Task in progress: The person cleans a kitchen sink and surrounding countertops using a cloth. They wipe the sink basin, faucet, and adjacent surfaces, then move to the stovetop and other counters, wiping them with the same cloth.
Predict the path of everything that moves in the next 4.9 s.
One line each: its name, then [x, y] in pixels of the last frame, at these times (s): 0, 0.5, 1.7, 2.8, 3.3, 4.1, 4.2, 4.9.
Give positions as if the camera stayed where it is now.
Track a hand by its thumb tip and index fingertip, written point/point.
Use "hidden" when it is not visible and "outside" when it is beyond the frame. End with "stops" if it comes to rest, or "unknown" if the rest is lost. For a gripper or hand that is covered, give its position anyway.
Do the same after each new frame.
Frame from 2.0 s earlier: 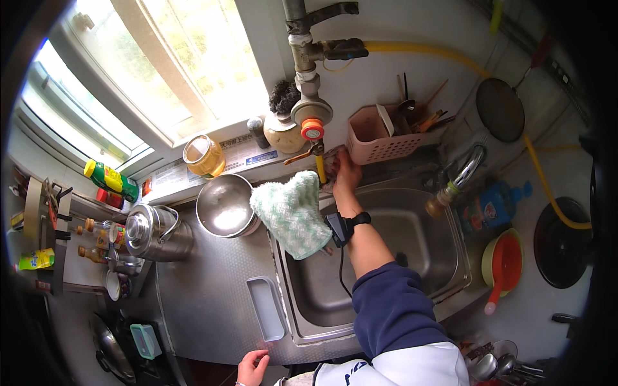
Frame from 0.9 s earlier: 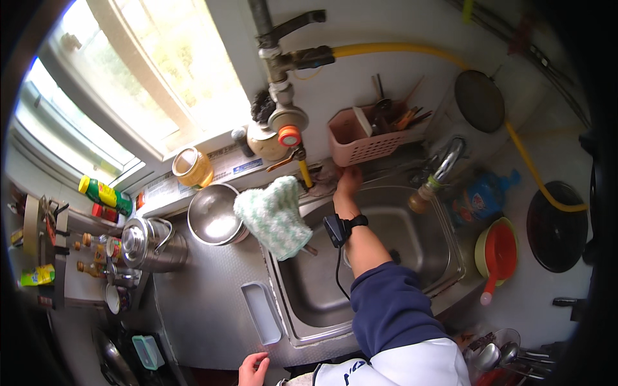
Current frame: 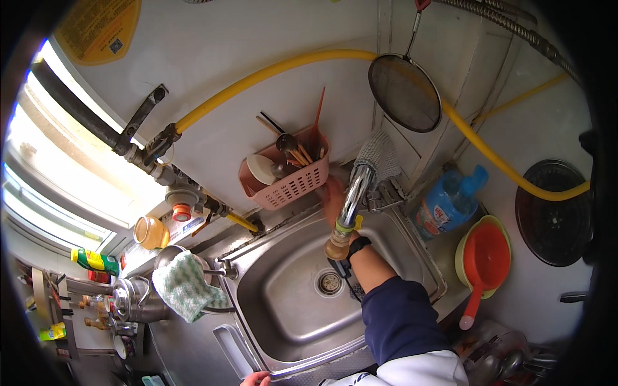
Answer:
pinkish cleaning cloth: [337, 174] [342, 151] [357, 159] [344, 139] [352, 135] [345, 173] [347, 173] [351, 198]
left hand: [267, 379]/[267, 374] [274, 381]/[273, 375] [286, 381]/[284, 376] [287, 381]/[285, 376] [289, 381]/[287, 376] [292, 380]/[290, 375] [291, 380]/[289, 376] [280, 380]/[278, 376]
right hand: [323, 197]/[324, 183] [340, 157]/[346, 140] [338, 165]/[340, 162] [344, 155]/[338, 136] [351, 145]/[355, 126] [332, 199]/[328, 188] [333, 196]/[332, 185] [344, 215]/[348, 206]

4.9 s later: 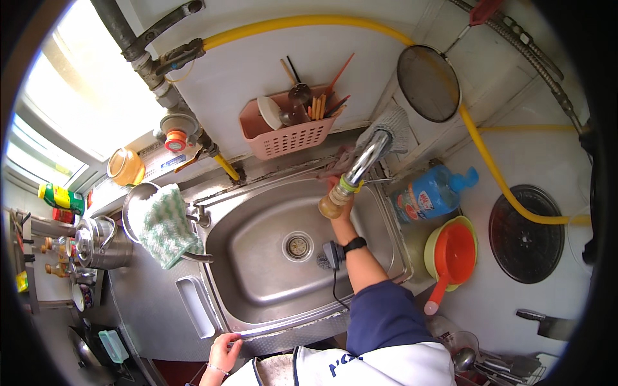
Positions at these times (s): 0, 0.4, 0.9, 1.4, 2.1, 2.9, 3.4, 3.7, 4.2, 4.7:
pinkish cleaning cloth: [337, 167] [375, 196] [397, 258] [401, 250] [400, 234] [424, 174] [379, 181] [401, 241] [387, 276] [385, 274]
blue dish soap pump bottle: [430, 196] [430, 196] [430, 196] [430, 196] [351, 258] [287, 304] [270, 301] [280, 293] [429, 199] [431, 189]
left hand: [240, 343]/[238, 338] [241, 339]/[240, 334] [252, 327]/[254, 319] [424, 224]/[413, 171] [349, 290]/[342, 231] [293, 334]/[269, 277] [279, 332]/[254, 275] [286, 325]/[261, 266] [427, 229]/[415, 167] [395, 240]/[402, 201]
right hand: [326, 182]/[332, 173] [369, 199]/[371, 187] [388, 263]/[398, 250] [385, 253]/[397, 240] [391, 226]/[397, 216] [412, 176]/[420, 167] [373, 187]/[374, 182] [388, 251]/[389, 246] [382, 294]/[383, 285] [374, 286]/[373, 278]

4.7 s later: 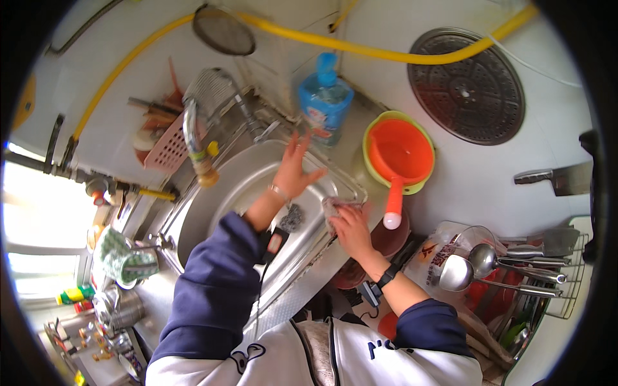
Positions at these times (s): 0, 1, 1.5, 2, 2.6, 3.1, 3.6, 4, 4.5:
pinkish cleaning cloth: [342, 209] [324, 217] [292, 261] [309, 234] [312, 234] [311, 231] stops
long grey plastic tray: [190, 313] [190, 313] [209, 276] [205, 160] stops
steel wool scrubber: [292, 218] [292, 218] [292, 218] [292, 218] [296, 214] [248, 222] [233, 207] [213, 170] [213, 175]
left hand: [323, 172]/[306, 133] [221, 315]/[183, 312] [218, 282]/[214, 264] [215, 175]/[213, 169] [291, 235]/[302, 226] [248, 223]/[253, 218] [242, 216]/[227, 204] [208, 169]/[214, 168] [200, 176]/[213, 170]
right hand: [338, 225]/[332, 218] [320, 230]/[325, 225] [298, 267]/[298, 260] [311, 244]/[312, 237] [313, 246]/[315, 239] [309, 236]/[316, 234] stops

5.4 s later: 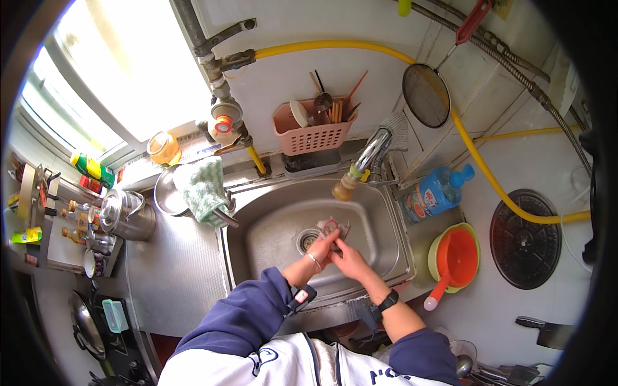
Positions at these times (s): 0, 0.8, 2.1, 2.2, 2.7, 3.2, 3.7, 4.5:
pinkish cleaning cloth: [332, 230] [334, 212] [319, 231] [317, 239] [344, 230] [303, 285] [289, 201] [342, 265]
left hand: [336, 227]/[343, 231] [323, 208]/[332, 211] [304, 229]/[301, 229] [313, 247]/[310, 240] [285, 272]/[287, 266] [268, 275]/[270, 270] [233, 282]/[236, 277] [242, 269]/[244, 265]
right hand: [330, 251]/[331, 238] [341, 215]/[341, 207] [344, 227]/[340, 225] [336, 223]/[333, 219] [359, 228]/[357, 221] [304, 275]/[303, 274] [287, 194]/[284, 191] [354, 257]/[354, 252]

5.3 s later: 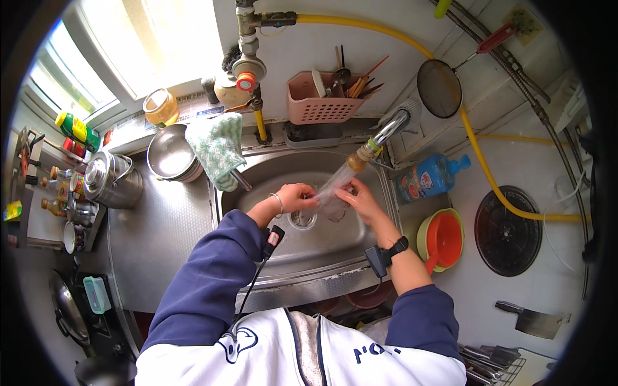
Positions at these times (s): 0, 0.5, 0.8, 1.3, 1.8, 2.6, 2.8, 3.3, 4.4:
pinkish cleaning cloth: [332, 202] [314, 194] [311, 192] [333, 196] [327, 187] [308, 208] [299, 211] [302, 240] hidden
left hand: [315, 203]/[311, 200] [293, 188]/[293, 183] [286, 176]/[291, 178] [318, 177]/[323, 175] [329, 191]/[324, 175] [315, 201]/[315, 195] [294, 195]/[293, 188] [288, 241]/[314, 212] [290, 233]/[288, 231]
right hand: [336, 193]/[335, 183] [346, 186]/[347, 180] [332, 186]/[326, 176] [346, 187]/[342, 187] [337, 180]/[336, 174] [299, 229]/[302, 198] [294, 224]/[293, 221] [292, 241]/[291, 238] [295, 243]/[295, 242]

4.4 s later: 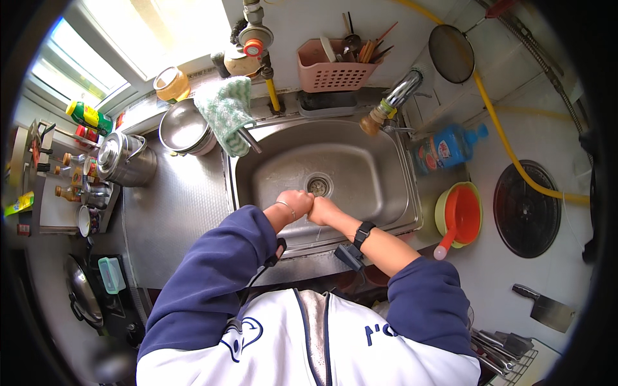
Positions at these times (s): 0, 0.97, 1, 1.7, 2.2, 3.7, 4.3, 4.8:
pinkish cleaning cloth: hidden [318, 197] [315, 194] [316, 205] [322, 204] [190, 252] [220, 246] [231, 167]
left hand: [305, 204]/[303, 202] [317, 194]/[312, 190] [314, 189]/[310, 183] [305, 211]/[310, 199] [298, 201]/[307, 201] [207, 266]/[188, 244] [231, 273]/[235, 253] [245, 182]/[248, 166]
right hand: [310, 214]/[311, 213] [323, 200]/[325, 186] [322, 202]/[324, 187] [332, 190]/[330, 195] [346, 192]/[341, 194] [273, 230]/[275, 220] [300, 249]/[299, 242] [333, 263]/[330, 257]

